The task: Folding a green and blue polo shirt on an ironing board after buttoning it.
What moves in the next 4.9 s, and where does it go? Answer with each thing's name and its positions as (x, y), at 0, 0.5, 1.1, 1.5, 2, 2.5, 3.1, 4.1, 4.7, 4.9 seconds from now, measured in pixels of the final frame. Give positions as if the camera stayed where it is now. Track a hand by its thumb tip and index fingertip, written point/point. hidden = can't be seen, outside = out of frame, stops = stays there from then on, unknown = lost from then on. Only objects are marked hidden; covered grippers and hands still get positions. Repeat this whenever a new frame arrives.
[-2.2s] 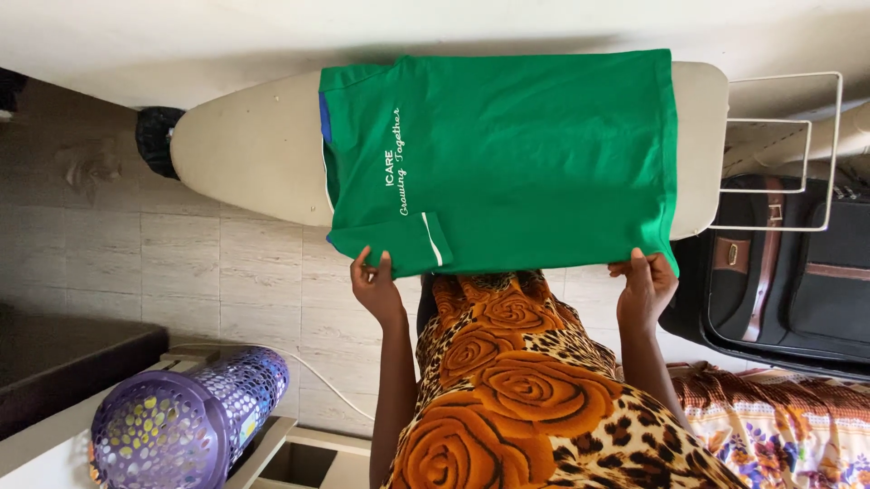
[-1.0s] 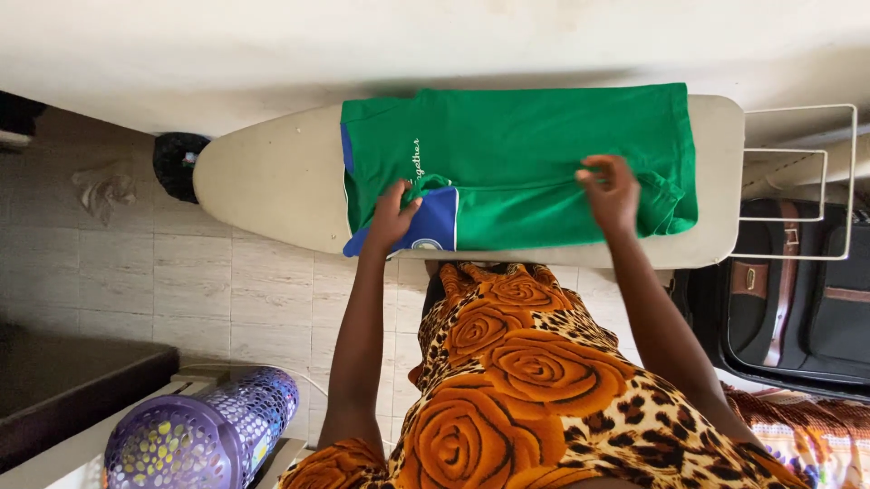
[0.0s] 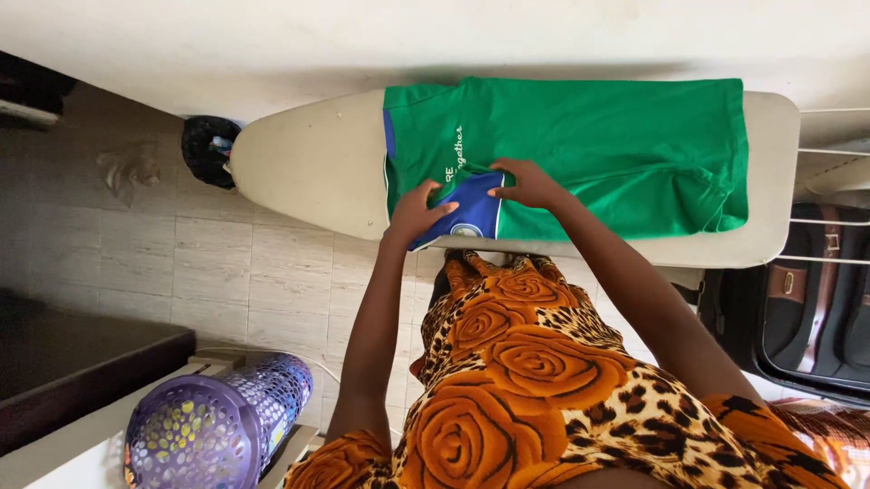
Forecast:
green and blue polo shirt: (565, 162) (566, 162) (564, 162) (566, 160) (563, 160) (557, 162) (552, 161) (548, 161) (555, 163) (561, 162)
left hand: (455, 204)/(440, 186) (402, 245)/(398, 217) (393, 224)/(391, 218) (394, 211)/(391, 207) (389, 217)/(378, 210) (401, 247)/(395, 232) (391, 223)/(388, 220) stops
right hand: (490, 197)/(491, 169) (490, 193)/(491, 169) (491, 192)/(496, 171) (489, 191)/(495, 171) (460, 212)/(465, 185) (415, 248)/(414, 233) (419, 227)/(412, 218) (433, 233)/(429, 224) (446, 222)/(440, 219) (449, 227)/(442, 222)

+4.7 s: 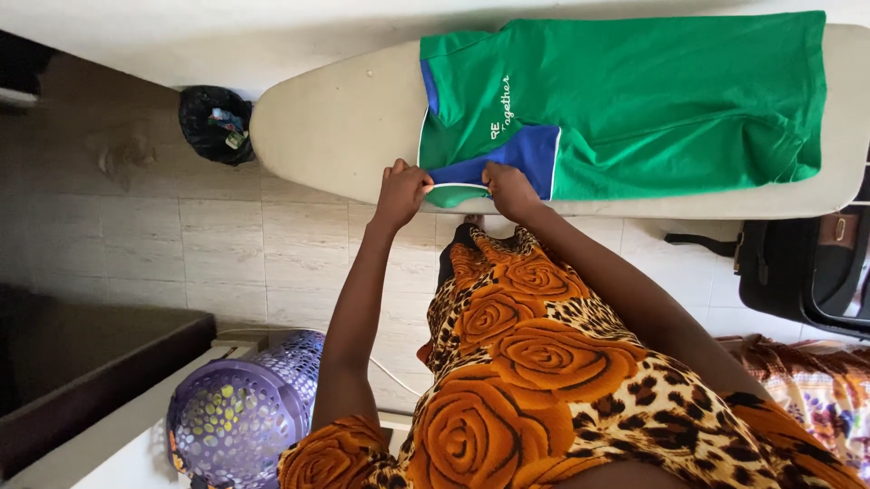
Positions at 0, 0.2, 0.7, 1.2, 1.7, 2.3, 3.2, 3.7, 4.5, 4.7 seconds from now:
green and blue polo shirt: (616, 111) (621, 110) (636, 107) (626, 109) (626, 101) (632, 100) (624, 138) (622, 130) (608, 145) (619, 140)
left hand: (433, 188)/(430, 185) (437, 185)/(434, 185) (504, 166)/(494, 160) (562, 131)/(543, 108) (558, 127)/(544, 115) (534, 156)/(512, 134) (520, 197)/(503, 173) (509, 166)/(492, 147) (435, 52)/(427, 59) (458, 64)/(459, 58)
right hand: (494, 185)/(487, 182) (495, 190)/(487, 185) (626, 170)/(631, 160) (801, 129)/(830, 119) (819, 113)/(865, 89) (733, 142)/(760, 109) (728, 195)/(747, 162) (734, 177)/(758, 141) (683, 156)/(704, 119) (659, 144)/(677, 105)

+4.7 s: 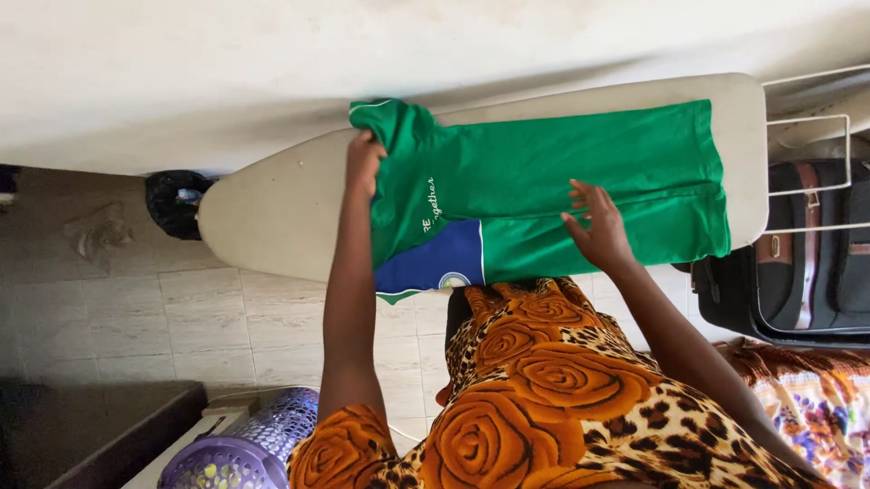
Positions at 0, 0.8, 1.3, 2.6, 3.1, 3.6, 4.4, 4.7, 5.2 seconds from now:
left hand: (383, 150)/(383, 144) (429, 233)/(449, 218) (430, 236)/(450, 222) (400, 207)/(395, 212) (375, 191)/(360, 190) (376, 196)/(357, 188) (437, 177)/(419, 148) (442, 179)/(420, 149) (430, 176)/(408, 147)
right hand: (564, 214)/(573, 179) (435, 190)/(461, 136) (481, 170)/(480, 162) (452, 142)/(474, 139) (458, 134)/(448, 116) (454, 121)/(455, 114) (466, 164)/(471, 144) (469, 170)/(474, 143) (547, 162)/(562, 134)

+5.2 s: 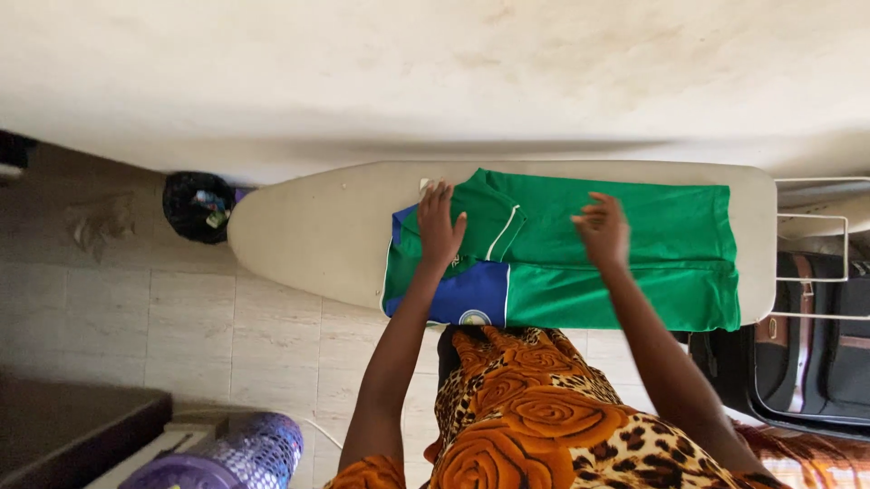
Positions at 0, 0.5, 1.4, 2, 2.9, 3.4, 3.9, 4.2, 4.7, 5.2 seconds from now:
green and blue polo shirt: (565, 253) (564, 253) (562, 252) (562, 252) (560, 252) (567, 263) (562, 275) stops
left hand: (465, 215)/(450, 185) (486, 204)/(490, 170) (487, 192)/(477, 173) (481, 181)/(478, 163) (468, 177)/(474, 167) (473, 219)/(482, 207) (469, 274)/(485, 248) (463, 278)/(477, 246) (416, 225)/(401, 231) (420, 222)/(411, 234)
right hand: (575, 219)/(593, 196) (711, 207)/(740, 187) (514, 209)/(518, 181) (532, 198)/(540, 176) (705, 198)/(705, 183) (729, 224)/(731, 221) (716, 276)/(714, 272) (717, 278)/(712, 274) (544, 263)/(550, 250) (463, 257)/(455, 240)

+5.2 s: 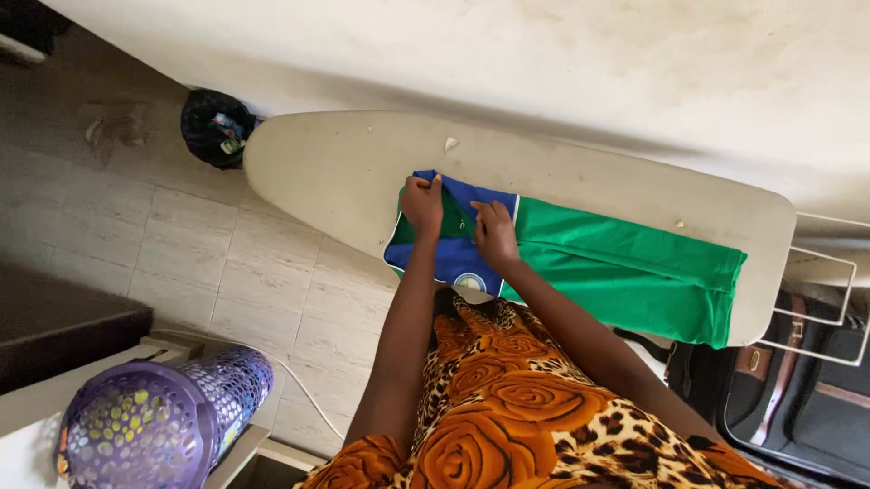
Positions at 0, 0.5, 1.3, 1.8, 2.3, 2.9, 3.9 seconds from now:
left hand: (440, 176)/(429, 187) (431, 184)/(425, 154) (416, 186)/(417, 180) (416, 191)/(425, 175) (406, 190)/(417, 185) (414, 195)/(417, 189) (407, 193)/(409, 183)
right hand: (477, 220)/(473, 200) (474, 220)/(472, 200) (475, 231)/(471, 220) (468, 238)/(469, 218) (486, 244)/(474, 227) stops

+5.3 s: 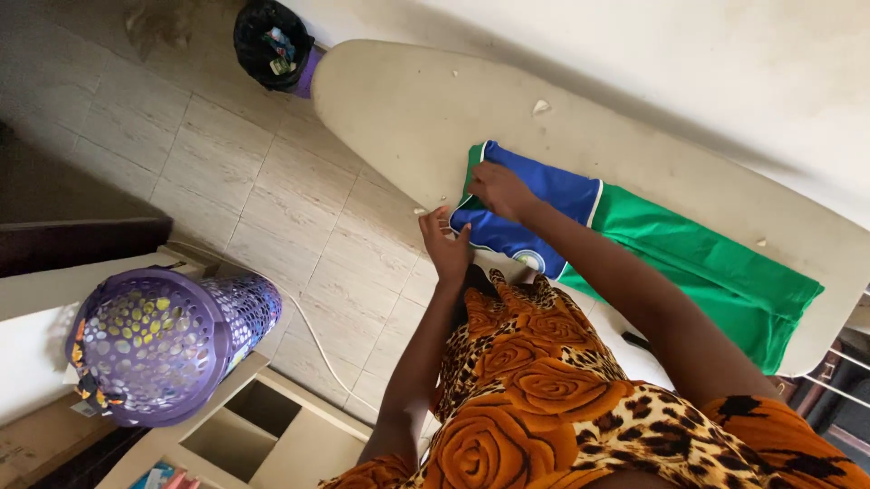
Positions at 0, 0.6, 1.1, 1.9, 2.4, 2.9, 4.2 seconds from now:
left hand: (472, 224)/(450, 205) (455, 223)/(445, 212) (474, 230)/(463, 217) (466, 212)/(460, 206) (460, 226)/(452, 210) (459, 230)/(465, 215) (464, 214)/(461, 202)
right hand: (479, 198)/(472, 192) (474, 223)/(460, 205) (492, 219)/(481, 209) (488, 229)/(482, 223) (489, 228)/(482, 219) stops

